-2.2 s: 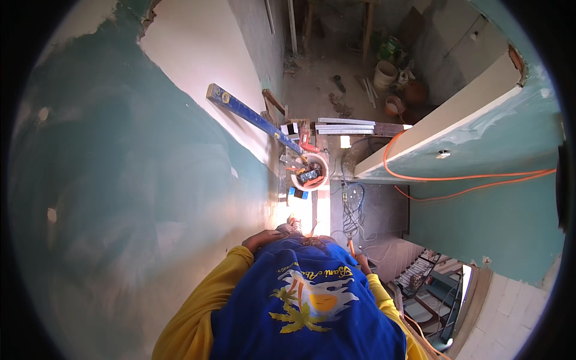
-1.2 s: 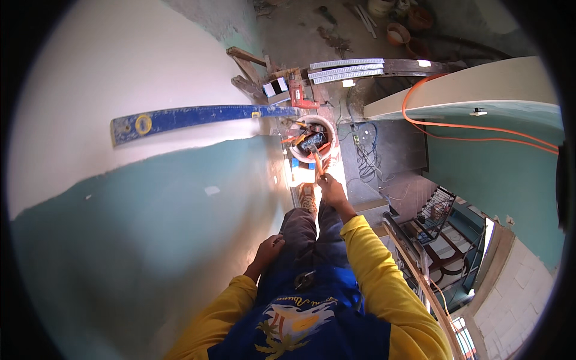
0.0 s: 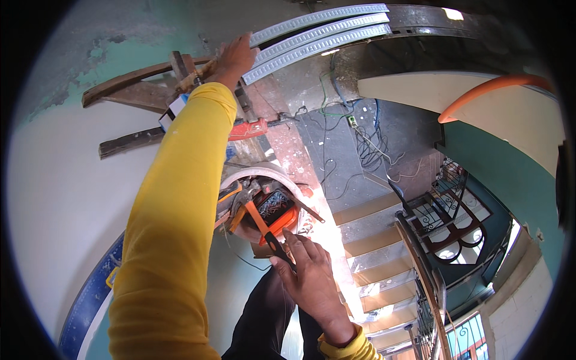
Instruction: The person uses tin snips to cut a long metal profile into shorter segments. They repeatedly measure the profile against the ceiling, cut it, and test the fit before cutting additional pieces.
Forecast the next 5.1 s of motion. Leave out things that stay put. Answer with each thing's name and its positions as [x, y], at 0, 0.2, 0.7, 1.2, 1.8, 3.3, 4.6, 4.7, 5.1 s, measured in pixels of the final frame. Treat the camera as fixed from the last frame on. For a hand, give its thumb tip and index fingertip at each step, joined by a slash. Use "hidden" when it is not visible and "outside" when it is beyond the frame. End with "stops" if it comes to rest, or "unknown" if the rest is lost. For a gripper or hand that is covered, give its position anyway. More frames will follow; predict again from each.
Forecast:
orange and black hammer: [265, 230] [268, 231] [262, 239] [261, 242] [252, 256] [288, 252] stops
silver metal profile: [317, 17] [317, 22] [267, 24] [175, 213] [162, 290] [117, 293] hidden hidden hidden
tin snips with orange handles: hidden hidden hidden hidden hidden [240, 227] outside outside hidden
left hand: [256, 47]/[248, 33] [250, 50]/[246, 34] [230, 84]/[230, 86] [214, 267]/[214, 229] [183, 285]/[199, 277] [139, 254]/[154, 252] unknown
right hand: [274, 260]/[288, 232] [276, 263]/[290, 234] [285, 250]/[299, 230] [288, 259]/[295, 249] [289, 244]/[298, 235] [243, 233]/[237, 241] outside outside outside

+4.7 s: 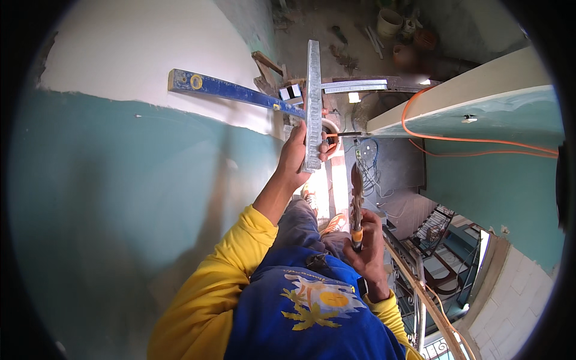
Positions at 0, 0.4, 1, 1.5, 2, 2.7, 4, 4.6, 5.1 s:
silver metal profile: [314, 104] [323, 117] [322, 110] [340, 98] [348, 85] [335, 100] [333, 102] [325, 101] [332, 106]
tin snips with orange handles: [356, 209] [389, 228] [373, 268] [372, 266] [375, 251] [383, 249] [367, 252] stops
left hand: [300, 120]/[319, 125] [325, 139]/[333, 139] [364, 163]/[341, 137] [361, 163]/[359, 130] [364, 153]/[359, 131] [352, 138]/[339, 121] [320, 133]/[341, 131] [311, 130]/[339, 132] [317, 130]/[344, 139]
right hand: [346, 241]/[354, 224] [366, 256]/[373, 238] [361, 301]/[366, 275] [362, 302]/[360, 279] [369, 284]/[381, 255] [371, 283]/[389, 248] [357, 290]/[373, 254] stops

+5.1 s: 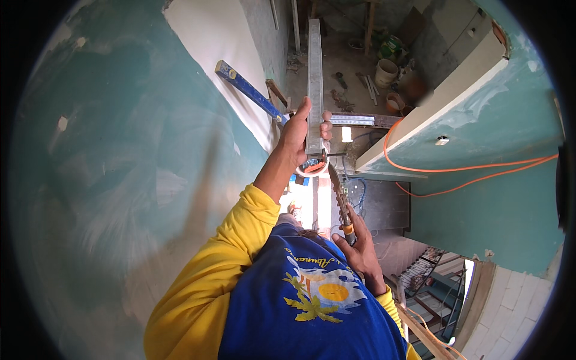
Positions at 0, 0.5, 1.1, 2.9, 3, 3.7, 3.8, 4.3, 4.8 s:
silver metal profile: [315, 85] [326, 94] [328, 98] [326, 87] [326, 87] [353, 76] [355, 76] [353, 78] [367, 93]
left hand: [306, 98]/[322, 107] [310, 103]/[324, 120] [316, 109]/[324, 123] [320, 99]/[329, 97] [321, 100]/[330, 98] [345, 119]/[344, 89] [344, 119]/[344, 90] [340, 118]/[342, 94] [348, 128]/[354, 104]
right hand: [335, 237]/[348, 206] [342, 228]/[361, 199] [346, 219]/[363, 192] [336, 235]/[337, 211] [336, 235]/[336, 212] [343, 236]/[335, 224] [345, 237]/[335, 227] [340, 238]/[335, 214] [347, 237]/[335, 231]

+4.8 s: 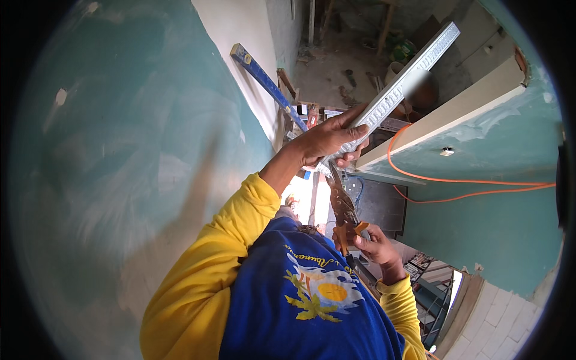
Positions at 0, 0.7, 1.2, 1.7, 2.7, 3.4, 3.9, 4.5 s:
silver metal profile: [390, 98] [323, 90] [323, 80] [323, 86] [314, 109] [319, 117] [323, 108] [323, 99]
tin snips with orange handles: [344, 209] [338, 196] [340, 193] [339, 195] [361, 201] [355, 198] [362, 196] [361, 196]
left hand: [368, 131]/[374, 107] [314, 97]/[328, 107] [316, 93]/[328, 101] [315, 97]/[332, 111] [330, 101]/[336, 115] [327, 108]/[336, 118] [341, 117]/[338, 118] [337, 101]/[337, 110]
right hand: [352, 240]/[339, 233] [336, 232]/[340, 207] [337, 225]/[342, 204] [334, 226]/[341, 204] [347, 229]/[350, 215] [341, 227]/[351, 206] [346, 224]/[354, 206] [346, 228]/[362, 201]

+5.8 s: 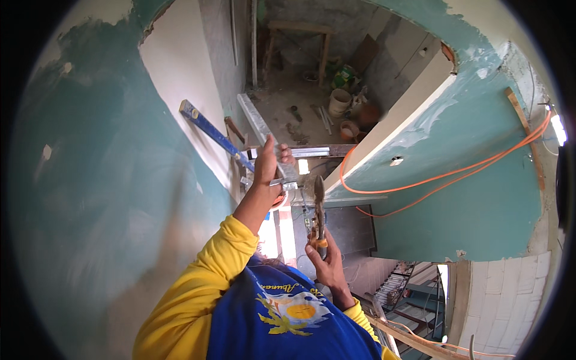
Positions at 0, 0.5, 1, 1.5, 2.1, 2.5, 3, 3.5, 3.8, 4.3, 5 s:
silver metal profile: [264, 134] [262, 142] [257, 136] [269, 121] [277, 117] [281, 101] [274, 102] [251, 99] [220, 136] [243, 79] hidden
tin snips with orange handles: [320, 219] [314, 221] [303, 224] [304, 218] [308, 219] [304, 226] [300, 225] [323, 207] [321, 206] [339, 186] [391, 271]
left hand: [268, 134]/[279, 148] [258, 142]/[277, 150] [256, 136]/[273, 146] [267, 120]/[282, 134] [278, 115]/[291, 126] [288, 116]/[292, 119] [270, 114]/[287, 124] [254, 126]/[262, 120] [218, 140]/[232, 133] [246, 84]/[250, 68] unknown
right hand: [307, 248]/[313, 231] [304, 250]/[310, 232] [297, 254]/[308, 226] [299, 249]/[308, 222] [301, 251]/[309, 228] [306, 253]/[300, 246] [304, 256]/[299, 248] [321, 229]/[314, 227] [321, 221]/[314, 223] [332, 199]/[326, 199] [376, 279]/[370, 280]

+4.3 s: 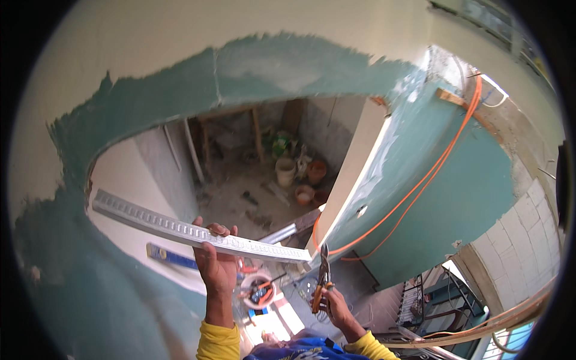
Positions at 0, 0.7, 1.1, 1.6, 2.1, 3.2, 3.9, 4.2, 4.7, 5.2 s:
silver metal profile: [200, 237] outside outside outside stops
tin snips with orange handles: [323, 275] [402, 314] [402, 315] [402, 317] [403, 313] [415, 241] [395, 253] [394, 259] [396, 259] [399, 261]
left hand: [206, 246]/[200, 218] outside outside outside outside outside outside outside outside outside
right hand: [322, 290]/[316, 291] [392, 328]/[387, 330] [397, 336]/[394, 338] [388, 324]/[385, 327] [390, 320]/[386, 321] [398, 262]/[402, 252] [377, 277]/[380, 271] [378, 279]/[379, 275] stops

